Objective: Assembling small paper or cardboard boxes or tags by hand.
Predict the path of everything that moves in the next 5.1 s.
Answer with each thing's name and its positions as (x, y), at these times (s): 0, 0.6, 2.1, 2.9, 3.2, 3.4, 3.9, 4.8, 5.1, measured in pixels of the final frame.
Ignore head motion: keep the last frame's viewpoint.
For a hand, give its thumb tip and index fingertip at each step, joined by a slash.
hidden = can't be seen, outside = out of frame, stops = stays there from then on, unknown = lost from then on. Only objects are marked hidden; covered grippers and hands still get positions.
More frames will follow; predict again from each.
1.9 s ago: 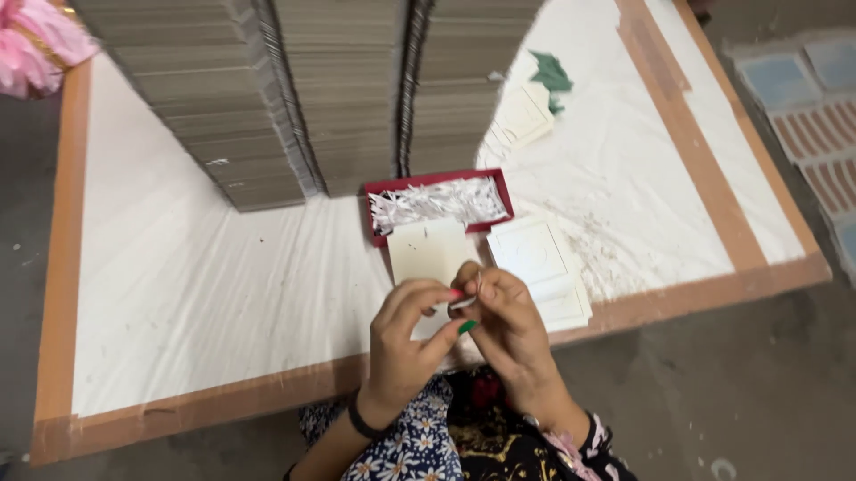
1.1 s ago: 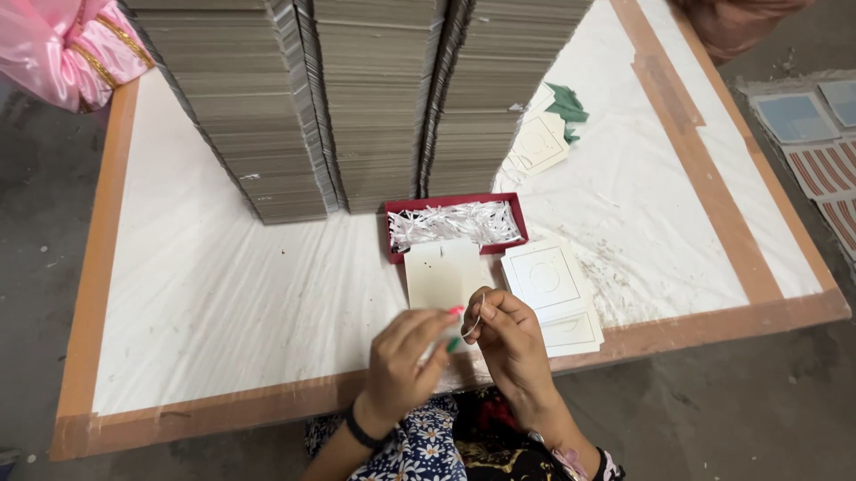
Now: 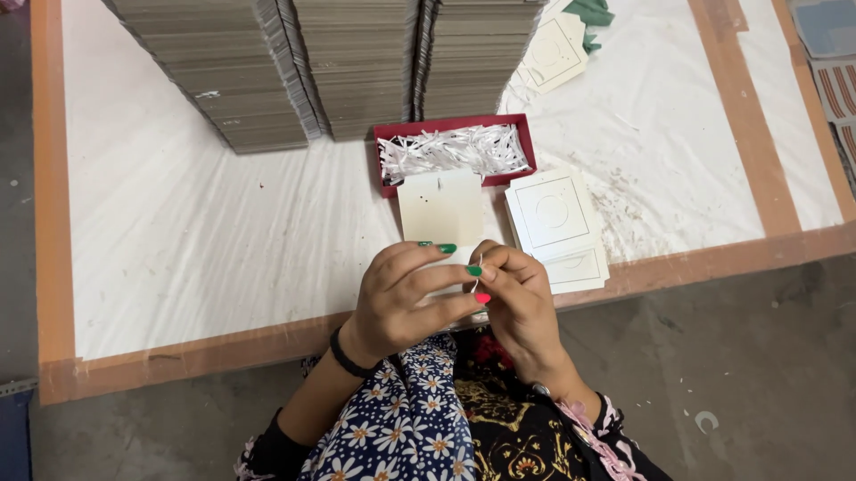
cream printed card with notched corners: (551, 212) (551, 212) (543, 210) (505, 262) (476, 252) (475, 247) (475, 243) (470, 241) (468, 243)
short white ribbon: (477, 275) (477, 283) hidden (508, 212) (506, 262) (459, 264) (457, 267) hidden hidden
left hand: (474, 301)/(478, 298) (466, 293)/(461, 273) (438, 255)/(443, 246) (495, 286)/(491, 224) (431, 258)/(441, 236) (438, 267)/(450, 241) (446, 269)/(445, 261) (447, 267)/(442, 260) (445, 264)/(438, 260)
right hand: (485, 272)/(481, 280) (468, 291)/(471, 280) (558, 166)/(562, 161) (524, 208)/(530, 207) (525, 261)/(523, 257) (467, 268)/(468, 264) (463, 274)/(466, 269) (456, 280)/(453, 274) (456, 280)/(452, 272)

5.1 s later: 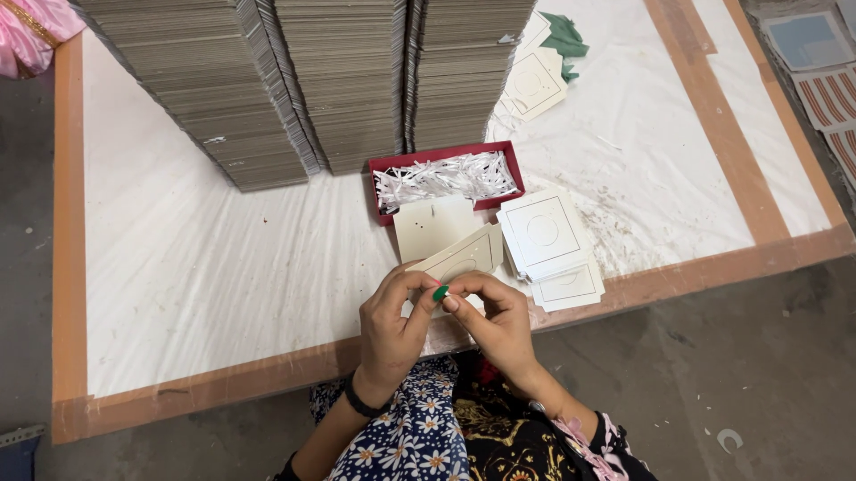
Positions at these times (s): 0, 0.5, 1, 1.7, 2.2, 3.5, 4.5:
cream printed card with notched corners: (457, 265) (462, 271) (478, 266) (438, 236) (417, 242) (415, 253) (438, 273)
short white ribbon: hidden (475, 272) (474, 273) (473, 280) (451, 285) (437, 301) (440, 295)
left hand: (438, 286)/(431, 282) (432, 288)/(424, 251) (440, 294)/(446, 273) (448, 301)/(463, 287) (446, 285)/(436, 278) (434, 291)/(422, 288) (427, 293)/(428, 287)
right hand: (449, 301)/(446, 293) (479, 278)/(478, 280) (479, 277)/(481, 278) (481, 284)/(478, 277) (457, 293)/(456, 292) (446, 303)/(448, 296) (454, 294)/(454, 297)

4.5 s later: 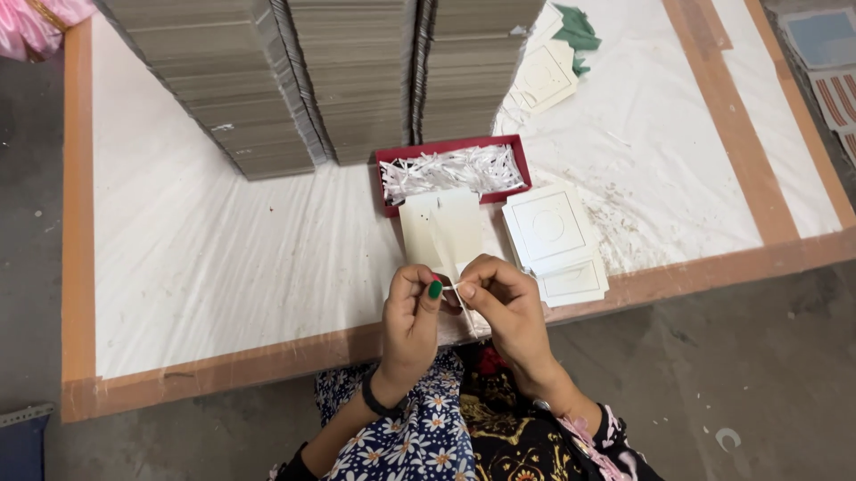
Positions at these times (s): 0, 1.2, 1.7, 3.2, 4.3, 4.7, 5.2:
cream printed card with notched corners: (448, 265) (423, 265) (420, 264) (438, 223) stops
short white ribbon: (449, 287) (457, 290) (455, 291) (434, 204) stops
left hand: (436, 285)/(437, 279) (446, 295)/(436, 293) (444, 296)/(435, 291) (470, 291)/(464, 249) (476, 306)/(477, 305) (473, 295)/(464, 286) (462, 291)/(467, 282)
right hand: (464, 286)/(463, 290) (460, 301)/(461, 289) (458, 301)/(461, 289) (479, 178)/(491, 184) (475, 282)/(467, 290) (473, 292)/(466, 286) (462, 308)/(461, 287)

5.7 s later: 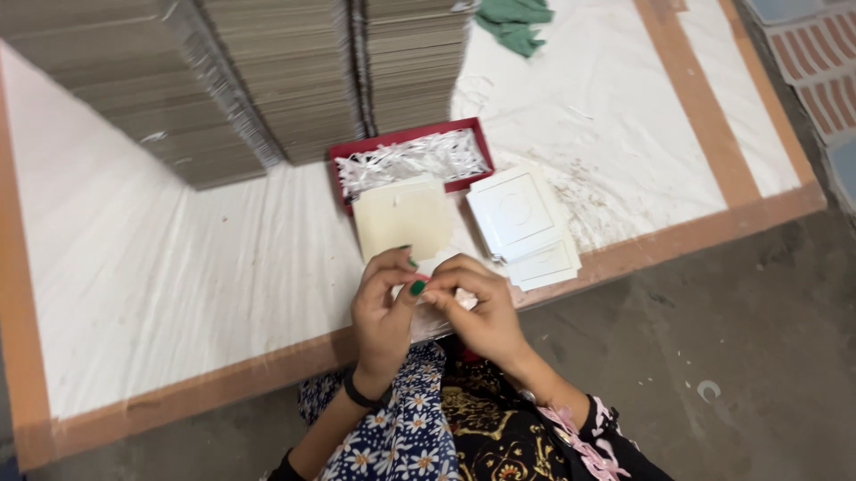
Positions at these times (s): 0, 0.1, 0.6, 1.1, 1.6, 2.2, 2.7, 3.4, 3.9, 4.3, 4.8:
cream printed card with notched corners: (512, 210) (512, 210) (525, 218) (555, 230) (479, 291) (438, 269) (442, 267) (449, 269) (453, 266) (437, 254) (410, 224)
short white ribbon: hidden hidden hidden (577, 186) (521, 225) (440, 280) (435, 288) (454, 271) (453, 270) (460, 269) (452, 273)
left hand: (425, 287)/(426, 283) (425, 288)/(422, 283) (386, 265)/(385, 246) (390, 262)/(394, 247) (442, 292)/(433, 249) (421, 290)/(423, 266) (422, 285)/(422, 275) (422, 289)/(417, 266) (428, 292)/(427, 274) (430, 294)/(443, 283) (448, 302)/(435, 273)
right hand: (430, 296)/(428, 290) (431, 296)/(430, 290) (520, 170)/(522, 167) (582, 179)/(586, 181) (509, 240)/(512, 235) (445, 283)/(445, 276) (439, 291)/(438, 285) (459, 277)/(459, 275) (459, 276)/(458, 274) (464, 272)/(461, 269) (461, 279)/(457, 272)

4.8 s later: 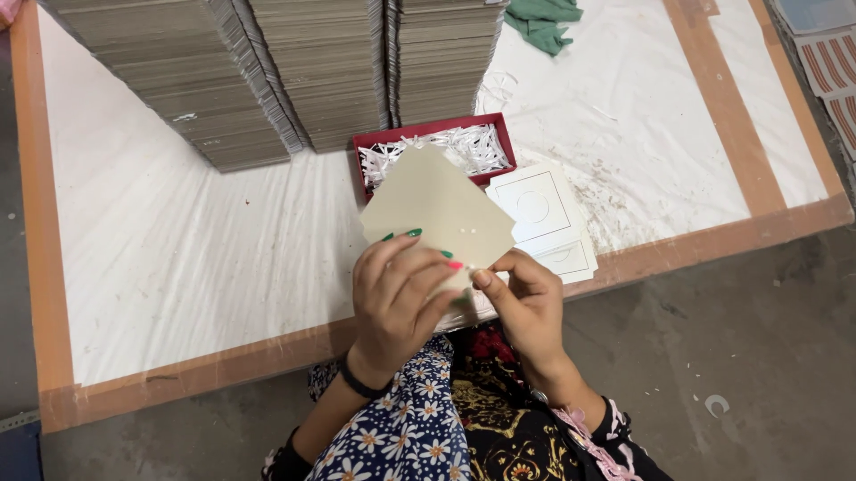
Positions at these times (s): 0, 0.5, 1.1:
cream printed card with notched corners: (436, 216) (426, 222) (440, 239)
short white ribbon: (472, 269) (449, 284) (450, 282)
left hand: (468, 297)/(457, 267) (441, 274)/(431, 269) (425, 276)/(418, 270)
right hand: (481, 275)/(477, 267) (456, 293)/(455, 277) (452, 293)/(448, 283)

